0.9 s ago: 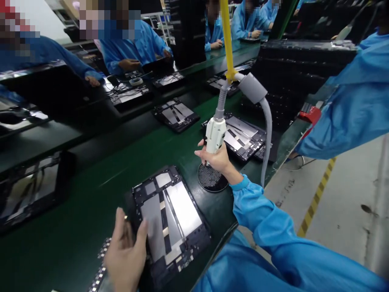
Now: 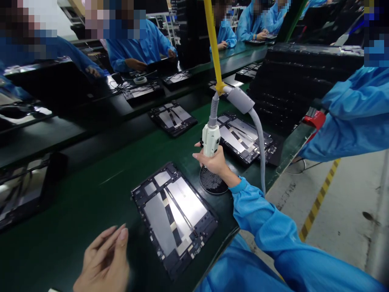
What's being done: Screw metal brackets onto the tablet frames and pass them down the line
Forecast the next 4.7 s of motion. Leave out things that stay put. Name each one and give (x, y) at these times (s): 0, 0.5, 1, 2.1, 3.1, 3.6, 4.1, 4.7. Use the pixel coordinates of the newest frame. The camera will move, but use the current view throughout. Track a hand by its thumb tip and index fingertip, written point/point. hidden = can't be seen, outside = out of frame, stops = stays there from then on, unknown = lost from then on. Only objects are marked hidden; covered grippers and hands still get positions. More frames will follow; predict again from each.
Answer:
white electric screwdriver: (210, 141) (206, 147) (117, 190) (117, 194) (118, 208) (208, 142) (202, 146) (170, 154)
short strip of metal brackets: (95, 272) (95, 272) (95, 272) (95, 272) (102, 268) (105, 266) (85, 287) outside
left hand: (126, 230)/(121, 229) (138, 232)/(140, 232) (142, 216)/(145, 217) (146, 217)/(142, 215) (118, 240)/(119, 236) (107, 257)/(104, 254) unknown
right hand: (191, 154)/(195, 149) (172, 172)/(175, 153) (83, 234)/(88, 210) (91, 233)/(95, 222) (90, 243)/(98, 230) (184, 160)/(189, 152) (184, 161)/(187, 156) (138, 184)/(143, 167)

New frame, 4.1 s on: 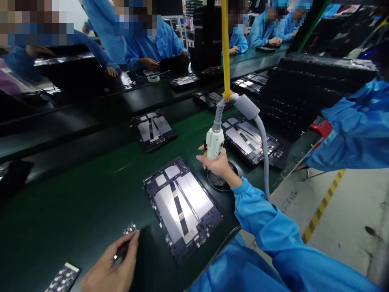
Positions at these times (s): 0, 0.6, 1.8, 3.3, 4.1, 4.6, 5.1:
white electric screwdriver: (215, 144) (192, 146) (137, 185) (203, 150) hidden hidden hidden
black tablet frame: (181, 207) (181, 207) (181, 207) (167, 175) (136, 131) stops
black tablet frame: (153, 130) (153, 130) (153, 130) (153, 130) (108, 143) (72, 182) (161, 228)
right hand: (197, 156)/(199, 152) (161, 170)/(165, 157) (104, 219)/(106, 199) (169, 174)/(167, 151) unknown

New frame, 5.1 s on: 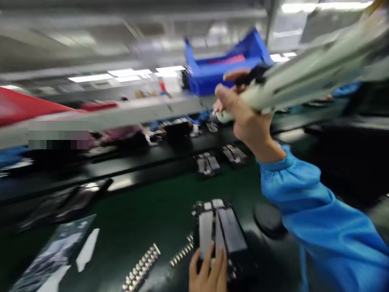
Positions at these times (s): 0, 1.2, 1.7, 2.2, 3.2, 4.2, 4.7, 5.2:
white electric screwdriver: (292, 81) (273, 179) (274, 178) (272, 181) (213, 195) (281, 181) (268, 182) (277, 180)
black tablet frame: (222, 235) (236, 226) (236, 236) stops
short strip of metal brackets: (182, 251) (182, 251) (182, 251) (182, 251) (182, 251) (188, 237) (187, 242) (185, 248)
left hand: (219, 268)/(227, 259) (229, 248)/(230, 241) (210, 239)/(202, 239) (210, 230)/(207, 233) (212, 222)/(209, 223) (195, 237)/(188, 233) unknown
right hand: (219, 79)/(227, 88) (257, 183)/(259, 181) (257, 183)/(259, 182) (248, 187)/(249, 180) (197, 208)/(199, 201) (257, 187)/(260, 185) (253, 188)/(254, 186) (247, 188)/(250, 183)

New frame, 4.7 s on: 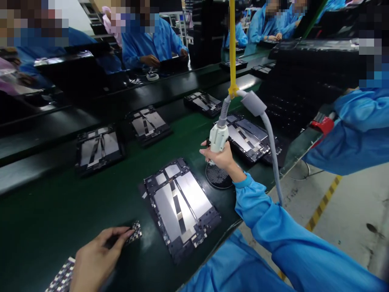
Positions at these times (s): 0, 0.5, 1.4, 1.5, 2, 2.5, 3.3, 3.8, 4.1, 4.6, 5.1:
white electric screwdriver: (218, 140) (225, 136) (146, 172) (147, 171) (155, 170) (151, 169) (148, 171) (151, 165) (150, 166) (147, 174) (152, 175)
black tablet frame: (181, 206) (181, 206) (181, 206) (181, 206) (181, 206) (181, 206) (181, 206) (181, 206) (181, 206) (189, 207) (193, 205)
short strip of metal brackets: (124, 235) (118, 246) stops
right hand: (200, 150)/(203, 147) (188, 155)/(192, 147) (121, 199)/(128, 189) (122, 199)/(129, 190) (125, 199)/(131, 188) (125, 195)/(129, 185) (118, 206)/(124, 193) (127, 192)/(132, 182) (124, 194)/(131, 183) (124, 200)/(130, 191) (125, 204)/(132, 192)

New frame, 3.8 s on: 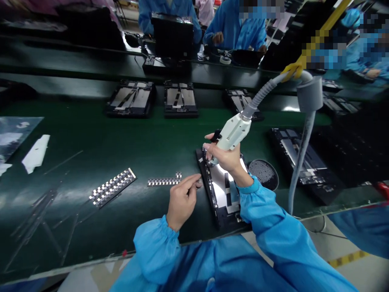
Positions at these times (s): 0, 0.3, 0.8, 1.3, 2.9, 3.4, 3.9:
white electric screwdriver: (233, 133) (231, 133) (224, 138) (229, 142) hidden hidden (303, 147)
black tablet frame: (225, 188) (225, 188) (226, 185) (225, 186) (170, 99) stops
black tablet frame: (181, 97) (181, 97) (181, 97) (181, 97) hidden hidden (224, 178)
left hand: (194, 182)/(202, 175) (192, 182)/(202, 179) (238, 226)/(240, 212) (238, 227)/(239, 211) unknown
right hand: (204, 144)/(207, 138) (202, 144)/(205, 139) (199, 149)/(202, 144) (200, 152)/(203, 146) unknown

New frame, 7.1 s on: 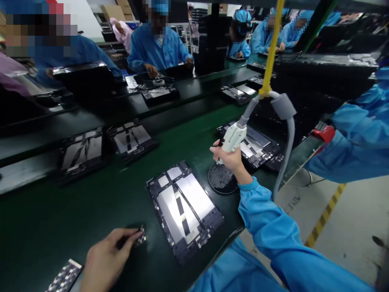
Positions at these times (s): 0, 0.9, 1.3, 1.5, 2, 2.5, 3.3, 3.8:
white electric screwdriver: (232, 139) (221, 141) (157, 159) (154, 164) (154, 165) (154, 172) (177, 185) (169, 185)
black tablet frame: (131, 140) (131, 140) (131, 140) (131, 140) (131, 140) (131, 140) (96, 155) hidden
right hand: (211, 148)/(215, 145) (205, 151)/(207, 146) (134, 185)/(140, 176) (132, 188)/(137, 180) (132, 190)/(138, 181) (133, 193)/(139, 187) (161, 207)/(164, 195) (160, 201)/(164, 192)

